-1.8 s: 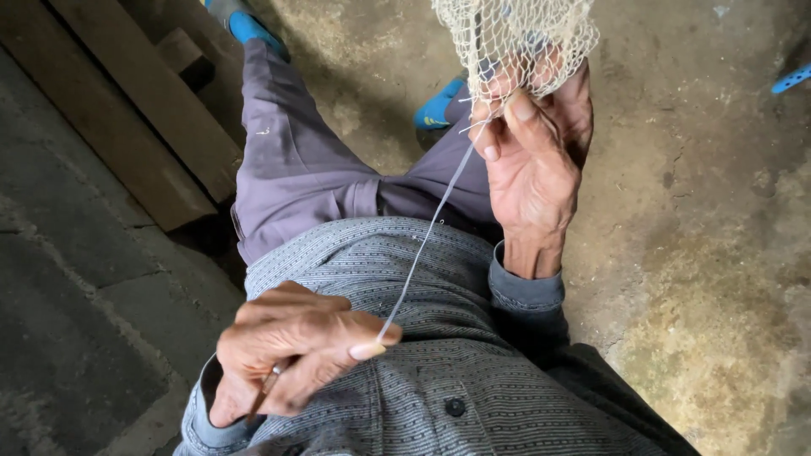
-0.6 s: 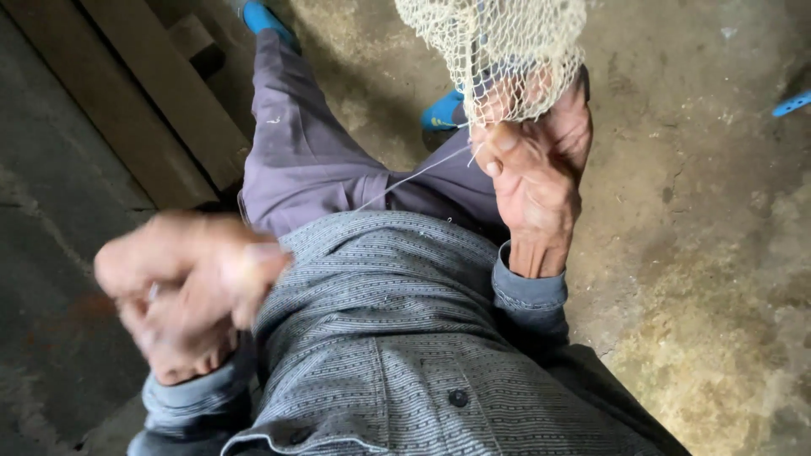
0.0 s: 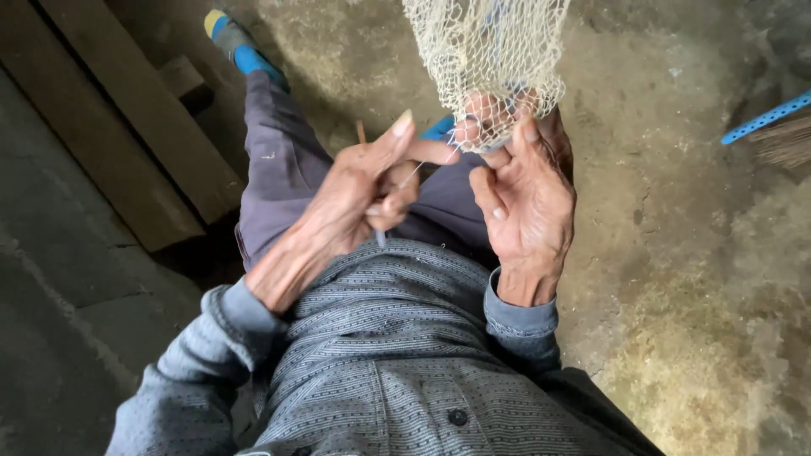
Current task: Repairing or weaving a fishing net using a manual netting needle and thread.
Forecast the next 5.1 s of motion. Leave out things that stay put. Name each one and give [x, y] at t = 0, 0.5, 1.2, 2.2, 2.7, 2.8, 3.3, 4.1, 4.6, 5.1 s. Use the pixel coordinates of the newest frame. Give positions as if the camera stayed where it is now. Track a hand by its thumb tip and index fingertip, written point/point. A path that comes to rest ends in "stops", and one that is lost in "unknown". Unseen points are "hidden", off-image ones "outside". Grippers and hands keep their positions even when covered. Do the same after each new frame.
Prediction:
cream mesh fishing net: [492, 66] [498, 63] [504, 68] [501, 76] [495, 79] [493, 79] [505, 84] stops
wooden netting needle wound with white thread: [371, 187] [388, 176] [382, 194] [416, 180] [413, 158] [410, 156] [421, 154] [425, 195] [421, 189] [428, 197]
left hand: [403, 124]/[450, 156] [416, 116]/[439, 126] [384, 131]/[415, 158] [443, 116]/[466, 150] [453, 130]/[436, 138] [449, 125]/[431, 140] [460, 130]/[438, 152] [453, 186]/[466, 187] [450, 172]/[462, 177] [457, 178]/[469, 182]
right hand: [528, 140]/[521, 130] [525, 144]/[530, 128] [519, 148]/[534, 129] [532, 149]/[528, 113] [524, 156]/[539, 121] [531, 158]/[545, 131] [553, 149]/[560, 121] [560, 140]/[556, 107] [551, 136]/[549, 112] [558, 145]/[563, 113]

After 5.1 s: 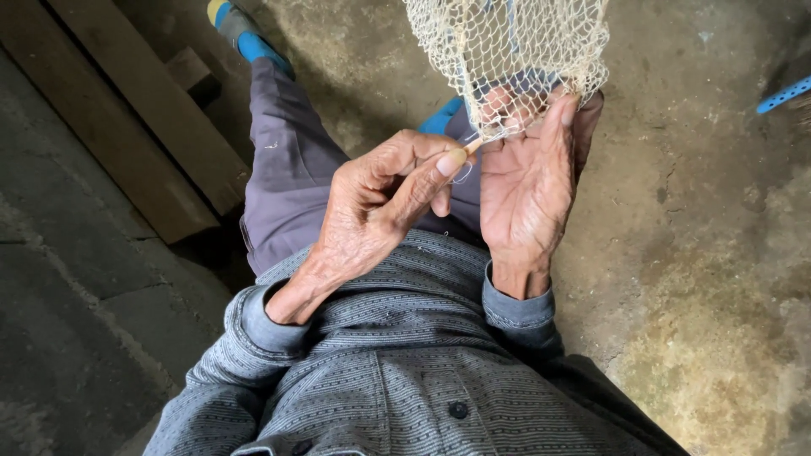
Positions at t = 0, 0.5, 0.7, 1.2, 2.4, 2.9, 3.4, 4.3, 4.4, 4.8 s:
cream mesh fishing net: [512, 58] [516, 56] [504, 53] [490, 52] [477, 47] [461, 47] [470, 44] [474, 41] [479, 40] [487, 41]
wooden netting needle wound with white thread: [421, 185] [393, 159] [407, 142] [393, 140] [364, 128] [365, 129] [365, 125] [376, 121] [374, 119] [377, 130]
left hand: [451, 164]/[464, 167] [433, 149]/[422, 172] [433, 115]/[462, 120] [439, 113]/[433, 105] [418, 81]/[425, 69] [409, 78]/[402, 11] [400, 75]/[389, 93] [417, 72]/[407, 74] [420, 74]/[412, 70] [418, 85]/[427, 69]
right hand: [565, 122]/[571, 87] [569, 117]/[568, 79] [558, 120]/[557, 85] [559, 106]/[535, 82] [558, 100]/[531, 66] [542, 105]/[522, 68] [541, 107]/[535, 90] [535, 105]/[520, 72] [538, 106]/[522, 73] [556, 106]/[543, 77]

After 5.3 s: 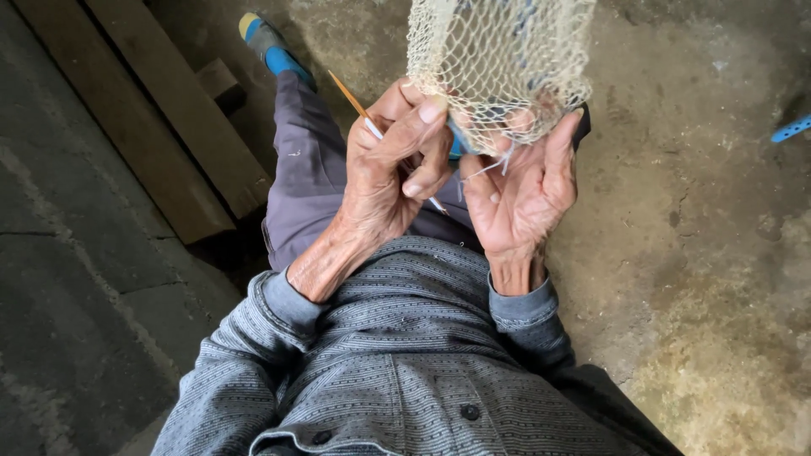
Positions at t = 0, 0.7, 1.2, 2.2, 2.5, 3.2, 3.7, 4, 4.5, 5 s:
cream mesh fishing net: [501, 68] [474, 61] [469, 65] [487, 71] [494, 72] [502, 72] [505, 69] [505, 72] [498, 72] [498, 71]
wooden netting needle wound with white thread: [388, 143] [374, 130] [377, 128] [375, 128] [377, 127] [356, 153] [408, 176] [416, 180] [449, 221] [416, 159]
left hand: [438, 106]/[440, 119] [419, 86]/[405, 118] [424, 79]/[380, 125] [440, 95]/[428, 101] [441, 91]/[427, 102] [329, 107]/[364, 142] [418, 156]/[458, 156] [466, 195]/[470, 164] [492, 227]/[503, 206] [447, 157]/[456, 124]
right hand: [571, 125]/[541, 82] [542, 119]/[533, 108] [526, 130]/[534, 123] [516, 118]/[521, 102] [512, 109]/[548, 76] [521, 118]/[525, 96] [530, 104]/[540, 103] [528, 104]/[538, 101] [528, 100]/[529, 86] [525, 100]/[528, 85]

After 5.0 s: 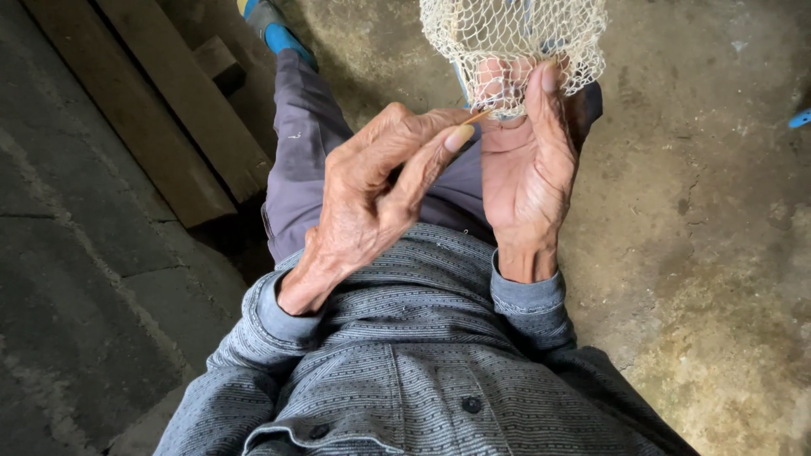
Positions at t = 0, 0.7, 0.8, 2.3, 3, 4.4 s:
left hand: [457, 145]/[468, 109] [456, 130]/[465, 121] [456, 129]/[464, 125] [452, 131]/[454, 152] [458, 135]/[461, 149] [460, 134]/[466, 144]

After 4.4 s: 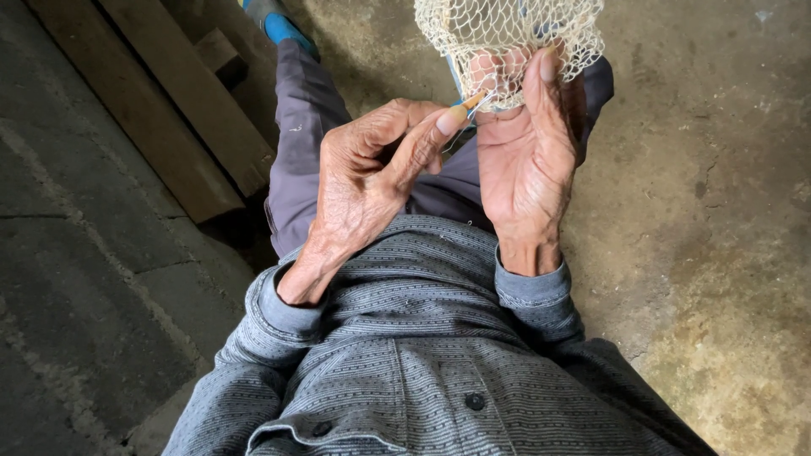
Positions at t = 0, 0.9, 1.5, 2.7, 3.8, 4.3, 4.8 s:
cream mesh fishing net: [509, 46] [507, 43] [515, 44] [516, 39] [515, 44] [513, 50] [526, 51]
wooden netting needle wound with white thread: [424, 139] [424, 146] [411, 141] [409, 136] [428, 120] [419, 126] [250, 201]
left hand: [453, 125]/[460, 134] [456, 131]/[467, 132] [438, 125]/[452, 130] [433, 118]/[447, 125] [449, 114]/[461, 81] [440, 104]/[438, 93] [256, 318]/[144, 190]
right hand: [539, 71]/[541, 48] [538, 73]/[537, 56] [546, 67]/[528, 52] [526, 76]/[541, 66] [519, 81]/[552, 39] [511, 86]/[545, 56] [518, 95]/[589, 60]

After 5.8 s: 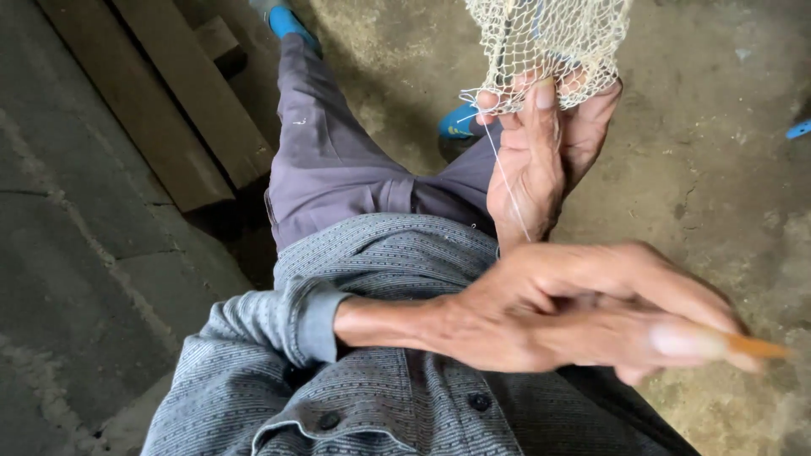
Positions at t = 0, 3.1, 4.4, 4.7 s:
cream mesh fishing net: [549, 48] [545, 57] [559, 59] [590, 61]
wooden netting needle wound with white thread: [646, 329] hidden hidden [465, 91]
right hand: [542, 99]/[577, 83] [545, 86]/[563, 75] [537, 98]/[592, 60] [557, 109]/[559, 105]

